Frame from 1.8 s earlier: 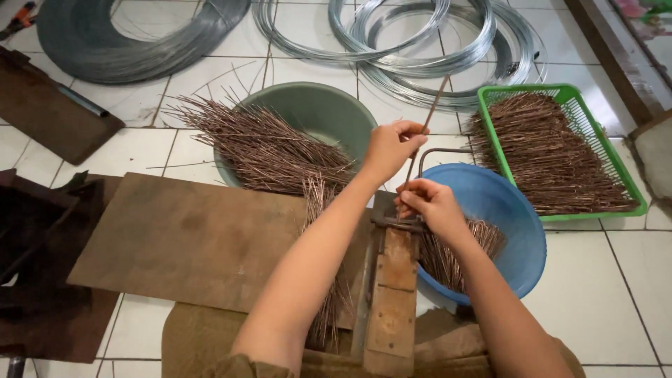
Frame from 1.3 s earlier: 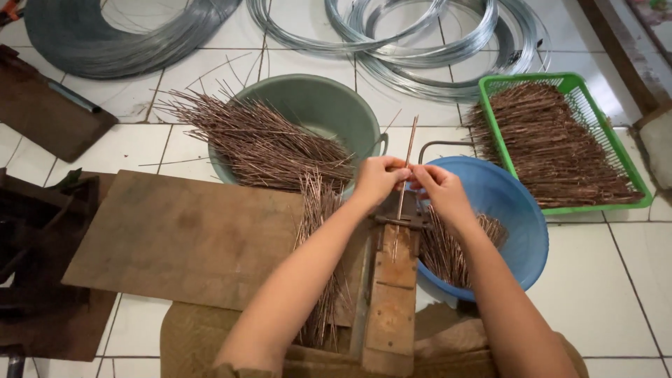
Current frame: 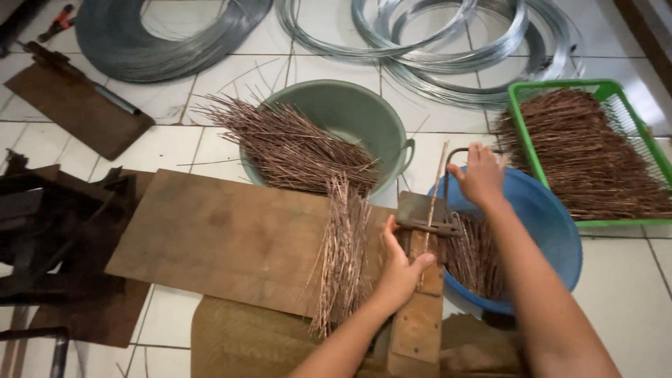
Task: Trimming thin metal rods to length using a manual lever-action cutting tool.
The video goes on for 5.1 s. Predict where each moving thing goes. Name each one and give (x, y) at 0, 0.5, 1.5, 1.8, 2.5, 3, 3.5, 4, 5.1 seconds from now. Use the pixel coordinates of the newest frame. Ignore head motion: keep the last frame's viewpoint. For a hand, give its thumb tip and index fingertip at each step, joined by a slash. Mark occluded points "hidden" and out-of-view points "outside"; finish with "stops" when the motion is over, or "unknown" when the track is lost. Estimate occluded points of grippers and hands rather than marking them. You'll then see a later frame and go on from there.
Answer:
bent metal lever handle of the cutting tool: (448, 160) (474, 120) hidden hidden (450, 156) (448, 162) stops
small bunch of thin copper rods: (433, 210) (434, 207) (422, 273) (422, 277) (419, 273) (425, 275) (436, 248) (476, 196) hidden
left hand: (434, 260)/(389, 217) (429, 254)/(378, 214) (428, 243)/(394, 212) (430, 246)/(390, 215) (425, 249)/(397, 208) (432, 247)/(433, 219) (431, 243)/(420, 209) (410, 250)/(391, 215) (340, 258)/(336, 251)
right hand: (449, 162)/(472, 144) (472, 103)/(517, 86) unknown

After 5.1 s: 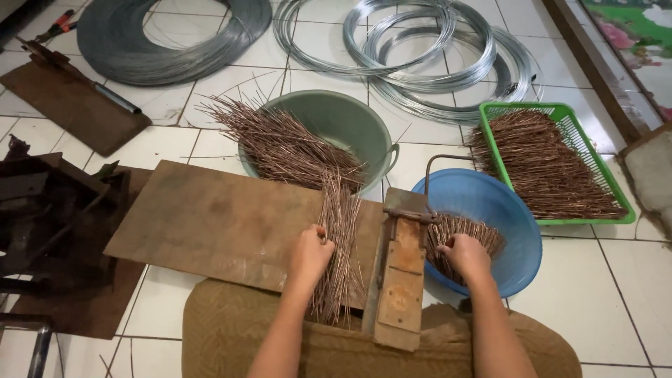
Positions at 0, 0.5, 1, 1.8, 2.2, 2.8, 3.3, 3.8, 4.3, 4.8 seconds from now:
small bunch of thin copper rods: hidden hidden (349, 213) (402, 188) (403, 191) (419, 209) (450, 218) (466, 220) (449, 138) (420, 160)
left hand: (331, 245)/(327, 239) (331, 235)/(331, 235) (343, 195)/(349, 193) (409, 197)/(413, 196) (406, 202)/(411, 195) (427, 207)/(434, 203) (441, 225)/(455, 212) (444, 228)/(452, 222) (452, 145)/(452, 136) (428, 156)/(428, 151)
right hand: (437, 251)/(445, 251) (440, 247)/(447, 245) (450, 230)/(454, 229) (423, 242)/(414, 229) (412, 253)/(406, 246) (415, 253)/(412, 245) (421, 249)/(420, 250) (427, 254)/(426, 254) (422, 182)/(417, 185) (413, 191)/(410, 187)

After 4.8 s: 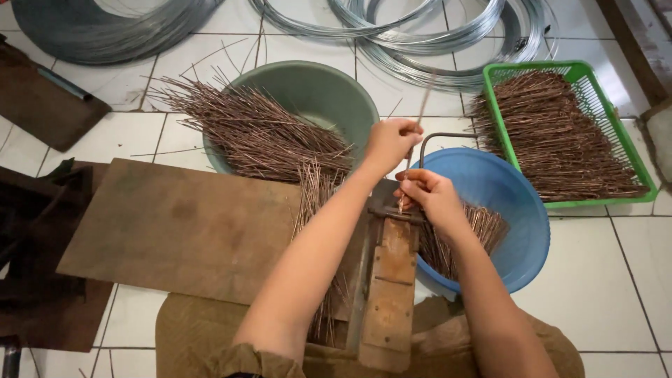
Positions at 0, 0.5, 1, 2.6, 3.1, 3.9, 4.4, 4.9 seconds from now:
bent metal lever handle of the cutting tool: (423, 145) (423, 145) (423, 145) (487, 190) (480, 158) (469, 113) (430, 149) (428, 150)
small bunch of thin copper rods: (413, 145) (405, 190) (405, 206) (406, 236) (395, 271) (400, 265) (396, 265) (410, 255)
left hand: (422, 139)/(422, 133) (411, 185)/(410, 177) (408, 212)/(386, 184) (395, 235)/(365, 207) (402, 241)/(372, 209) (407, 241)/(365, 210) (403, 239)/(364, 206) (411, 243)/(405, 205)
right hand: (405, 182)/(401, 177) (411, 166)/(408, 163) (403, 174)/(403, 171) (525, 293)/(550, 299) unknown

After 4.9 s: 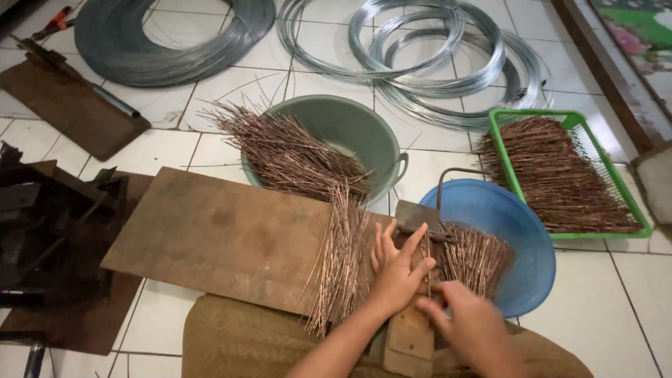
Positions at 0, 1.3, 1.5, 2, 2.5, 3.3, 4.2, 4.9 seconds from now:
small bunch of thin copper rods: (428, 271) (475, 251) hidden hidden hidden hidden hidden hidden
small bunch of thin copper rods: hidden hidden hidden hidden hidden (325, 210) (408, 219) (445, 228)
left hand: (431, 258)/(426, 224) (408, 246)/(390, 221) (376, 247)/(366, 222) (329, 259)/(325, 259) (319, 255)/(318, 253) (315, 248)/(322, 233) (414, 236)/(417, 222) (441, 248)/(448, 229)
right hand: (424, 299)/(440, 296) (462, 263)/(468, 262) (462, 271)/(463, 271) (459, 260)/(469, 262) (465, 245)/(469, 243) (469, 240)/(469, 238) (448, 256)/(434, 253) (422, 268)/(420, 266)

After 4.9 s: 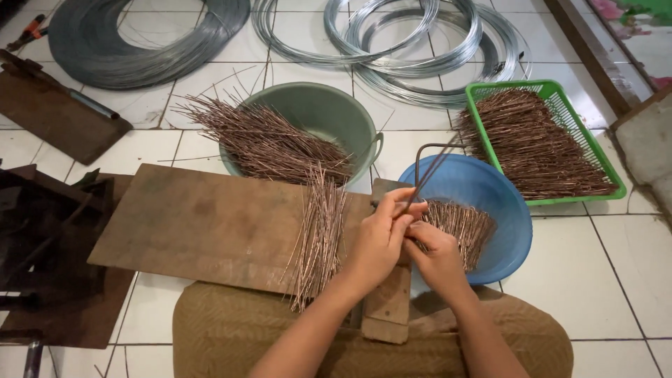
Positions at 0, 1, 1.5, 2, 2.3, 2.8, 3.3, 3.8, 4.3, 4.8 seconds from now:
small bunch of thin copper rods: (414, 195) (395, 189) (411, 205) (412, 209) (410, 212) (433, 209) (440, 199) (432, 122) (404, 159) (397, 197)
left hand: (408, 213)/(413, 194) (395, 208)/(407, 200) (405, 220)/(416, 205) (410, 222)/(420, 209) (408, 223)/(415, 213) (427, 216)/(434, 204) (435, 204)/(435, 198) (434, 130)/(432, 125) (411, 153)/(409, 149) (407, 185)/(404, 182)
right hand: (398, 238)/(396, 236) (445, 216)/(439, 220) (407, 232)/(418, 209) (407, 233)/(422, 215) (402, 235)/(411, 225) (415, 240)/(410, 243) (412, 233)/(407, 233) (404, 176)/(399, 177) (404, 171)/(401, 178) (400, 169)/(399, 165)

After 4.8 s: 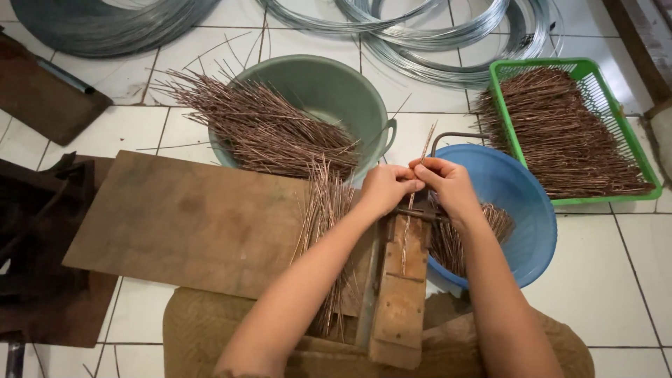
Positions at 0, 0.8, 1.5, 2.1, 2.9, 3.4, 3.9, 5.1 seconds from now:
bent metal lever handle of the cutting tool: (435, 143) (435, 143) (441, 133) (501, 176) (488, 145) (481, 129) (434, 155) (434, 162)
small bunch of thin copper rods: (412, 200) (414, 204) (413, 197) (414, 230) (402, 264) (407, 262) (406, 265) (468, 195)
left hand: (423, 186)/(419, 182) (414, 251)/(378, 211) (410, 246)/(378, 212) (409, 238)/(379, 211) (411, 242)/(382, 210) (412, 246)/(376, 216) (409, 246)/(371, 212) (400, 239)/(388, 226)
right hand: (416, 168)/(415, 162) (418, 171)/(415, 166) (434, 134)/(465, 114) (563, 233)/(594, 250) unknown

